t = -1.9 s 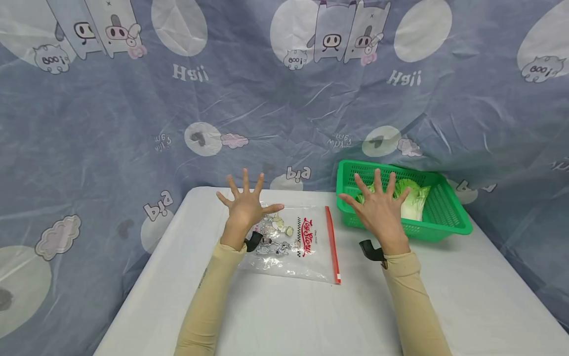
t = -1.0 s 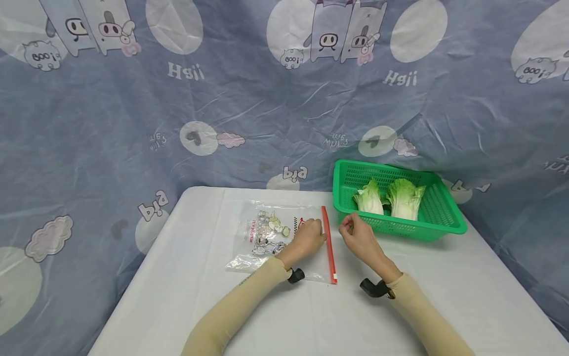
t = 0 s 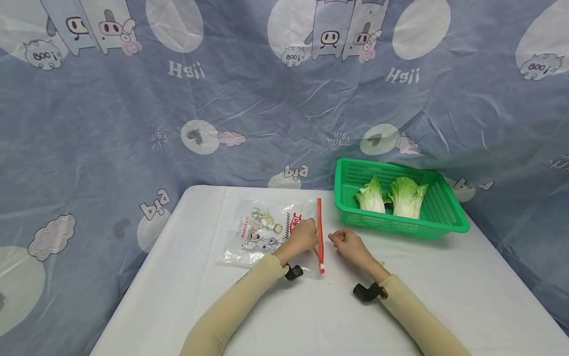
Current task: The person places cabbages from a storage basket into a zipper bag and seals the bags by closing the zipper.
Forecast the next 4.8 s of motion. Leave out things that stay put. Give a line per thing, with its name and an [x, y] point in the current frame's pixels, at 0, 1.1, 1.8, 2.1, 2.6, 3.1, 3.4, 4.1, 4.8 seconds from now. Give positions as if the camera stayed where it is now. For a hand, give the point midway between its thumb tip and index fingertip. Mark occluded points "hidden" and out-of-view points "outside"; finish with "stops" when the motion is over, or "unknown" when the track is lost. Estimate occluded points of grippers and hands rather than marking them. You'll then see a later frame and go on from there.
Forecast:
clear zipper bag with red seal: [274, 235] [274, 222] [264, 226] stops
small napa cabbage: [371, 197] [371, 197] [371, 197] [371, 197] [369, 197] [367, 197] [368, 196] [385, 171] [357, 182]
left hand: [322, 237] [291, 195] [306, 209] [308, 211] [310, 214] [310, 214] [309, 214] [308, 211] [305, 207]
right hand: [339, 237] [325, 226] [344, 200] [373, 194] [380, 200] [378, 201] [380, 201] [391, 179] [363, 190]

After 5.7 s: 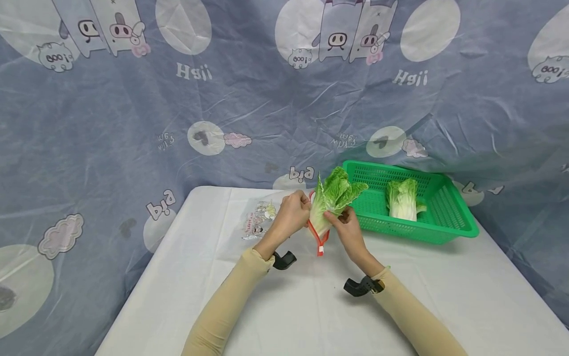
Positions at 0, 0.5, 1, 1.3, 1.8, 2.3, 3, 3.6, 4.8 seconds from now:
clear zipper bag with red seal: [273, 224] [273, 224] [273, 231] [273, 233] [275, 236] [274, 235] [274, 235] [304, 224] [315, 215]
small napa cabbage: [332, 202] [325, 212] [314, 227] [308, 235] [304, 240] [302, 240] [303, 237] [312, 219] [325, 216]
left hand: [314, 207] [314, 205] [318, 205] [321, 206] [331, 214] [331, 214] [328, 211] [320, 194] [315, 225]
right hand: [338, 209] [330, 218] [321, 232] [318, 235] [317, 236] [316, 239] [338, 224] [348, 205] [364, 198]

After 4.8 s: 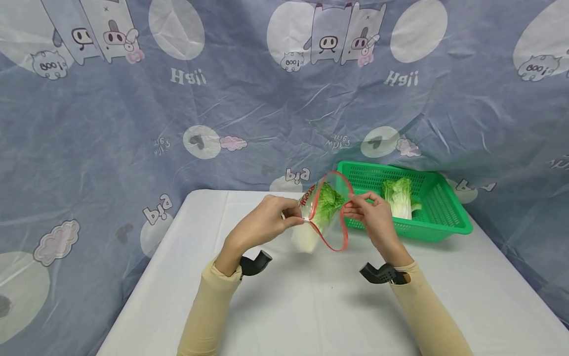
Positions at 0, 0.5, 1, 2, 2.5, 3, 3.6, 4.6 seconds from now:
clear zipper bag with red seal: [309, 216] [306, 210] [303, 219] [270, 200] [268, 219] [269, 225] [270, 230] [269, 231]
small napa cabbage: [318, 216] [309, 213] [304, 231] [265, 208] [265, 209] [264, 223] [261, 228] [261, 228]
left hand: [309, 225] [286, 181] [281, 177] [257, 175] [297, 233] [316, 210] [315, 219] [316, 221]
right hand: [358, 198] [363, 196] [360, 192] [318, 188] [321, 204] [327, 212] [397, 196] unknown

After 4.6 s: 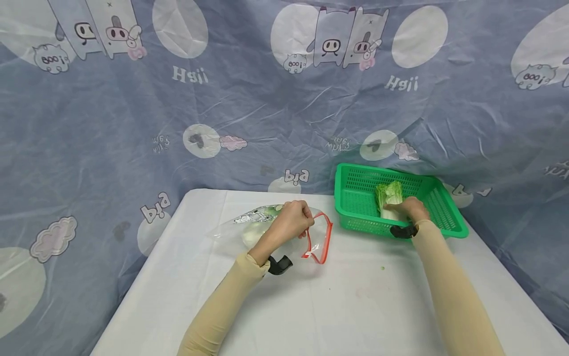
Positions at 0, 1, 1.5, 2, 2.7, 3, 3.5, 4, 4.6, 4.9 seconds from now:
clear zipper bag with red seal: [269, 231] [268, 230] [268, 228] [267, 227] [271, 235] [272, 237] [274, 238] [275, 242] stops
broad-leaved napa cabbage: hidden [401, 176] [370, 188] [331, 216] [319, 232] [318, 234] [309, 242] [300, 250] [300, 243] [302, 243]
left hand: [317, 222] [311, 212] [309, 207] [309, 202] [317, 206] [322, 209] [328, 215] [335, 219] [321, 205] [323, 208]

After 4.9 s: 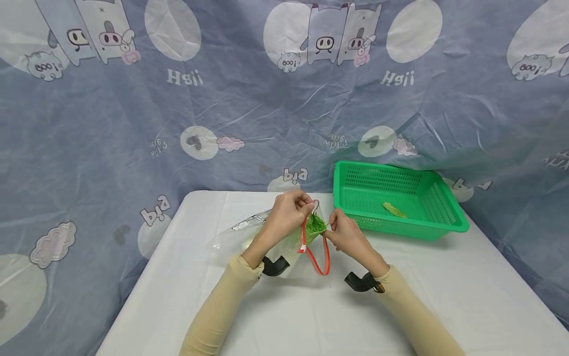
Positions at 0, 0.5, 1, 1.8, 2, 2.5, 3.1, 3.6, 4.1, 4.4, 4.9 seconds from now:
clear zipper bag with red seal: [274, 241] [278, 242] [297, 229] [309, 220] [306, 217] [298, 214] [284, 225] [282, 232] [294, 236] [287, 224] [284, 219]
small napa cabbage: [256, 239] hidden hidden hidden [323, 235] [300, 234] [283, 248] [295, 246] [292, 258] [282, 245] [278, 243]
broad-leaved napa cabbage: [297, 242] [297, 241] [300, 230] [313, 223] [312, 217] [296, 208] [287, 222] [291, 233] [297, 232] [287, 219] [283, 213]
left hand: [319, 207] [314, 204] [302, 195] [290, 215] [281, 195] [268, 174] [293, 189] [308, 199] [285, 183] [261, 172] [252, 167]
right hand: [333, 228] [332, 221] [344, 205] [358, 195] [363, 194] [359, 195] [332, 191] [311, 203] [322, 209] [339, 211] [349, 209]

